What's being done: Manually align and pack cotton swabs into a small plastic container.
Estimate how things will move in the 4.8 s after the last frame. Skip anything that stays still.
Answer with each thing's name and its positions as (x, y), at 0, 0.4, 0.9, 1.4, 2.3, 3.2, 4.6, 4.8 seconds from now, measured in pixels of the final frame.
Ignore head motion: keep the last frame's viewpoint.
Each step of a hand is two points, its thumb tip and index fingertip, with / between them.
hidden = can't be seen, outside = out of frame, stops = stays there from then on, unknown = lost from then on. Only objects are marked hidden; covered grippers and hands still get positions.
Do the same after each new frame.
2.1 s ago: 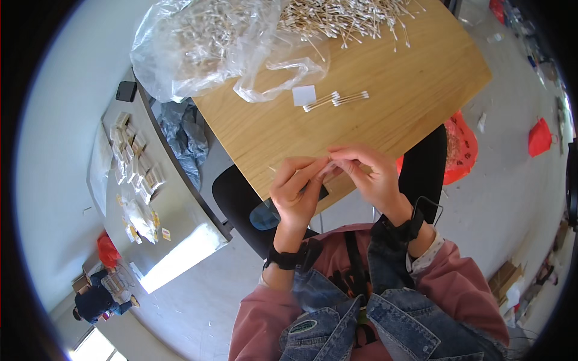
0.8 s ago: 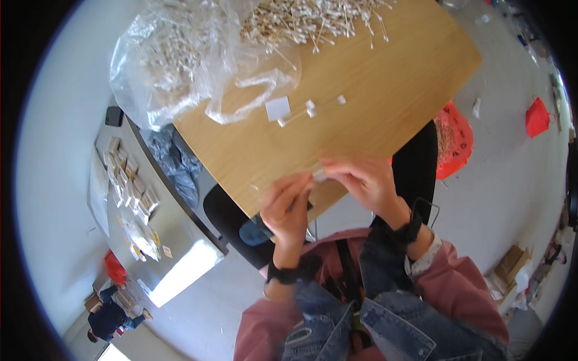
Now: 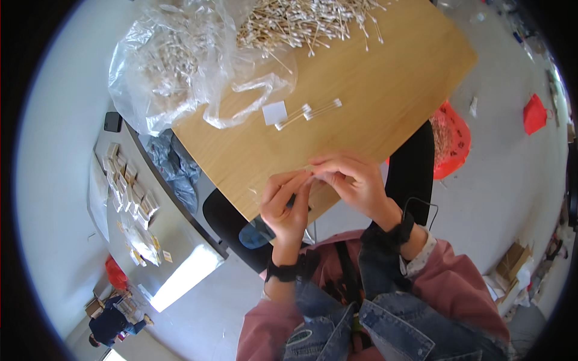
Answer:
clear plastic packet of cotton swabs with yellow label: (314, 176) (314, 178) (320, 183) (327, 270) (334, 279) (335, 175) (316, 182) (314, 181)
left hand: (306, 181)/(303, 173) (307, 181)/(303, 172) (311, 187)/(308, 181) (312, 240)/(316, 245) (323, 246)/(338, 249) (318, 187)/(319, 190) stops
right hand: (324, 170)/(317, 168) (326, 171)/(319, 168) (329, 174)/(325, 171) (349, 252)/(333, 223) (331, 292)/(318, 285) (340, 144)/(340, 116) (303, 147)/(297, 119) (302, 146)/(297, 119)

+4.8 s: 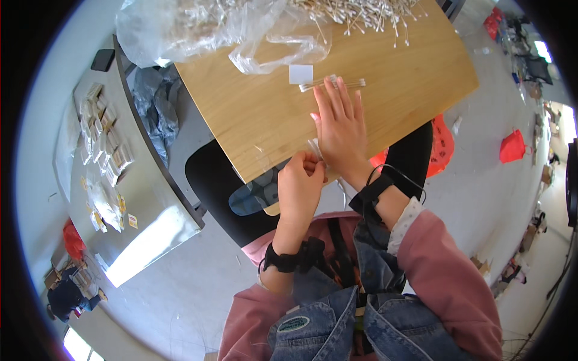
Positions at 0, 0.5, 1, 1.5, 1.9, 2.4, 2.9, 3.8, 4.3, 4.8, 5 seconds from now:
clear plastic packet of cotton swabs with yellow label: (321, 153) (331, 161) (318, 162) (316, 160) (314, 161) (322, 162) (335, 153) (343, 173) (354, 213) (361, 214) (365, 212)
left hand: (321, 163)/(318, 162) (318, 164)/(315, 155) (302, 165)/(303, 155) (295, 165)/(303, 150) (313, 160)/(310, 147) (313, 160)/(315, 149) (323, 152)/(328, 143) (351, 181)/(341, 157) (360, 217)/(349, 195) (368, 230)/(355, 201) (366, 232)/(358, 206)
right hand: (316, 117)/(320, 89) (334, 155)/(328, 145) (332, 155)/(324, 150) (330, 154)/(322, 149) (327, 158)/(321, 151) (333, 153)/(325, 149) (349, 146)/(345, 143) (362, 172)/(366, 165) (357, 197)/(346, 188) (364, 199)/(353, 194) (363, 200)/(355, 195)

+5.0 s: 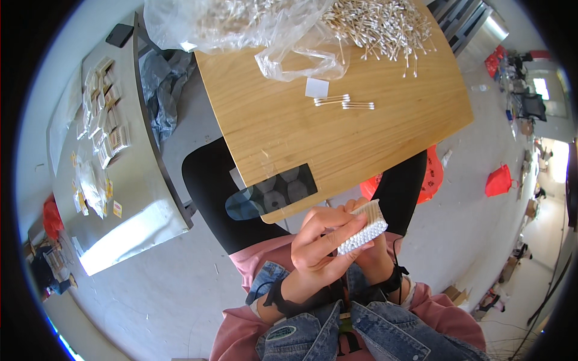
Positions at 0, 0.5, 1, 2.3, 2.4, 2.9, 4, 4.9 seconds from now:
clear plastic packet of cotton swabs with yellow label: (365, 227) (360, 204) (353, 180) (331, 217) (326, 217) (338, 227) (328, 232) (327, 232)
left hand: (366, 246)/(363, 219) (363, 219)/(354, 196) (351, 208)/(346, 197) (295, 195)/(302, 204) (290, 196)/(297, 204) (308, 213)/(303, 213) (297, 213)/(295, 215) (305, 208)/(300, 209)
right hand: (362, 216)/(354, 211) (366, 205)/(357, 193) (353, 206)/(352, 192) (335, 226)/(346, 197) (340, 228)/(345, 198) (346, 235)/(345, 211) (361, 237)/(352, 216) (357, 240)/(350, 216)

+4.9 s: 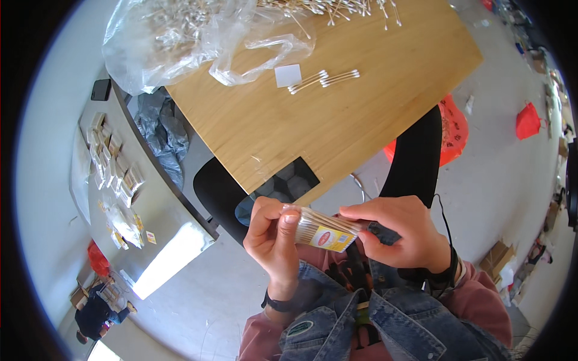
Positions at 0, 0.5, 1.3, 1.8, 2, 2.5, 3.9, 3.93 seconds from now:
clear plastic packet of cotton swabs with yellow label: (323, 230) (338, 235) (331, 224) (328, 221) (327, 224) (327, 216) (317, 162) (317, 164)
left hand: (296, 210)/(293, 210) (332, 228)/(327, 219) (329, 212)/(326, 204) (327, 205)/(325, 201) (327, 204)/(324, 199) (328, 199)/(325, 197) (315, 170)/(312, 158) (316, 171)/(312, 158)
right hand: (361, 232)/(345, 210) (346, 230)/(338, 204) (343, 212)/(333, 189) (340, 210)/(329, 188) (338, 210)/(326, 189) (337, 203)/(325, 186) (332, 151)/(328, 149) (332, 152)/(328, 150)

